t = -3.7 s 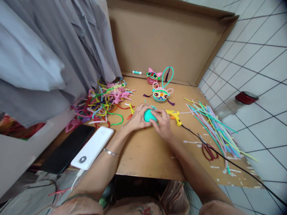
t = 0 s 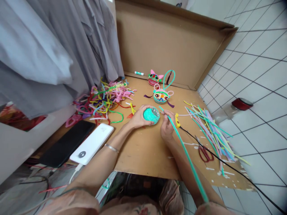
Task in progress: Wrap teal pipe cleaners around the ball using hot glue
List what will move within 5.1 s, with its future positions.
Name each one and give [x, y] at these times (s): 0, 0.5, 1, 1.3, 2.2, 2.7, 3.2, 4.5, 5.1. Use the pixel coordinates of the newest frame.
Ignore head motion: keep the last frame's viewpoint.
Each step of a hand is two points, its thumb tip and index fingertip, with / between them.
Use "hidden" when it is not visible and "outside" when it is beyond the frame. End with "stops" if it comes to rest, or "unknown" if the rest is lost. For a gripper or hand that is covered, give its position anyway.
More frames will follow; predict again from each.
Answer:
ball wrapped in teal pipe cleaners: [152, 115] [151, 115] [148, 111] [151, 114] [153, 117] [153, 117] [150, 112] stops
long teal pipe cleaner: [181, 141] [178, 151] [156, 150] [142, 147] [138, 149] stops
yellow hot glue gun: [177, 118] [177, 118] [177, 118] [177, 118] [177, 118] [177, 118] [172, 115] [169, 106] [168, 106]
left hand: [153, 123]/[152, 109] [152, 123]/[152, 108] [150, 118]/[145, 104] [153, 121]/[150, 108] [154, 124]/[155, 110] [154, 124]/[156, 111] [153, 119]/[150, 107] stops
right hand: [166, 116]/[164, 113] [160, 122]/[157, 117] [160, 122]/[153, 119] [161, 118]/[156, 114] [159, 117]/[154, 114] [158, 117]/[153, 114] [170, 114]/[175, 114] [168, 112]/[173, 108] [167, 112]/[171, 108]

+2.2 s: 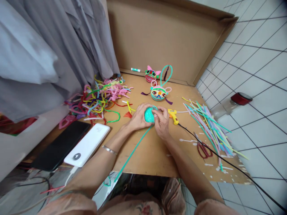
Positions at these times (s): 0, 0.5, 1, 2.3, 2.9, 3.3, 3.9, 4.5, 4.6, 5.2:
ball wrapped in teal pipe cleaners: [151, 115] [150, 115] [148, 110] stops
yellow hot glue gun: [173, 115] [173, 115] [170, 113] [166, 104] [165, 103] stops
left hand: [152, 122]/[152, 108] [152, 123]/[153, 109] [151, 117]/[147, 105] stops
right hand: [156, 115]/[151, 112] [155, 115]/[150, 112] [168, 111]/[173, 111] [166, 109]/[171, 106] [164, 109]/[169, 106] [164, 109]/[168, 106] stops

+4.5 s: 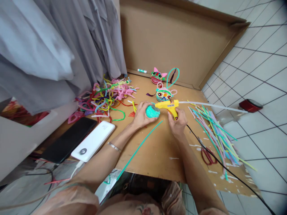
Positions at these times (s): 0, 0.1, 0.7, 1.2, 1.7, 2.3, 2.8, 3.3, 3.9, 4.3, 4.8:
long teal pipe cleaner: [139, 147] [139, 147] [139, 147] [139, 147] [139, 147] [135, 145] [195, 128] [173, 153] [163, 149] [159, 150] [156, 150]
yellow hot glue gun: [170, 106] [170, 106] [170, 105] [179, 106] [178, 114] [180, 117] stops
right hand: [170, 112]/[172, 110] [169, 112]/[172, 110] [169, 112]/[173, 110] [176, 111]/[180, 110] [177, 115]/[182, 114] [158, 125]/[156, 128] [173, 112]/[175, 113] [161, 120]/[157, 119] [160, 120]/[156, 121] stops

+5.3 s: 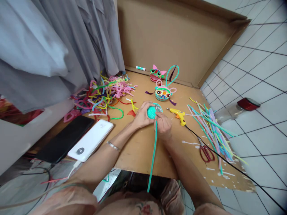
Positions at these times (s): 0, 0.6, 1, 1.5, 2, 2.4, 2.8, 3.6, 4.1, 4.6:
long teal pipe cleaner: [155, 149] [151, 148] [152, 150] [155, 150] [166, 154] [178, 152] [182, 144] [186, 115] [188, 106] [184, 85]
right hand: [156, 119]/[153, 119] [155, 117]/[152, 118] [156, 117]/[153, 118] [158, 117]/[154, 117] [160, 116]/[156, 116] [158, 115]/[156, 116] [158, 115]/[156, 113] [165, 111]/[165, 111] [160, 110]/[162, 111] [157, 111]/[160, 112]

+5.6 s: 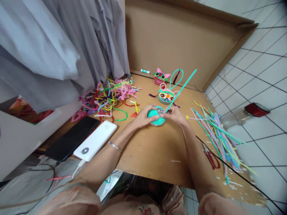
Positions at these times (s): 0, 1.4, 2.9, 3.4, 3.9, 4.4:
long teal pipe cleaner: [180, 91] [177, 94] [172, 102] [165, 103] [160, 102] hidden
right hand: [159, 116]/[163, 115] [161, 116]/[165, 111] [162, 116]/[169, 114] [162, 115]/[157, 110] [161, 114]/[153, 111] [159, 114]/[153, 114]

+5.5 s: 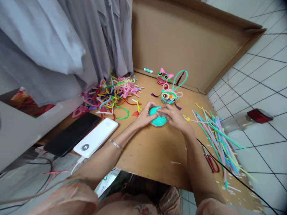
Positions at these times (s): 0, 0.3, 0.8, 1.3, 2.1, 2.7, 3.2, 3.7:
long teal pipe cleaner: hidden hidden hidden hidden [161, 107] [161, 107] [179, 108] [180, 108]
left hand: [158, 115]/[156, 108] [158, 115]/[156, 110] [158, 115]/[155, 110] [158, 115]/[156, 110] [156, 110]/[157, 109] [155, 110]/[157, 109] [155, 113]/[156, 109] [156, 114]/[156, 109]
right hand: [165, 115]/[155, 112] [164, 115]/[155, 111] [164, 114]/[157, 110] [163, 114]/[155, 111] [165, 114]/[159, 108] [164, 116]/[161, 115] [164, 114]/[162, 116] [160, 116]/[159, 116]

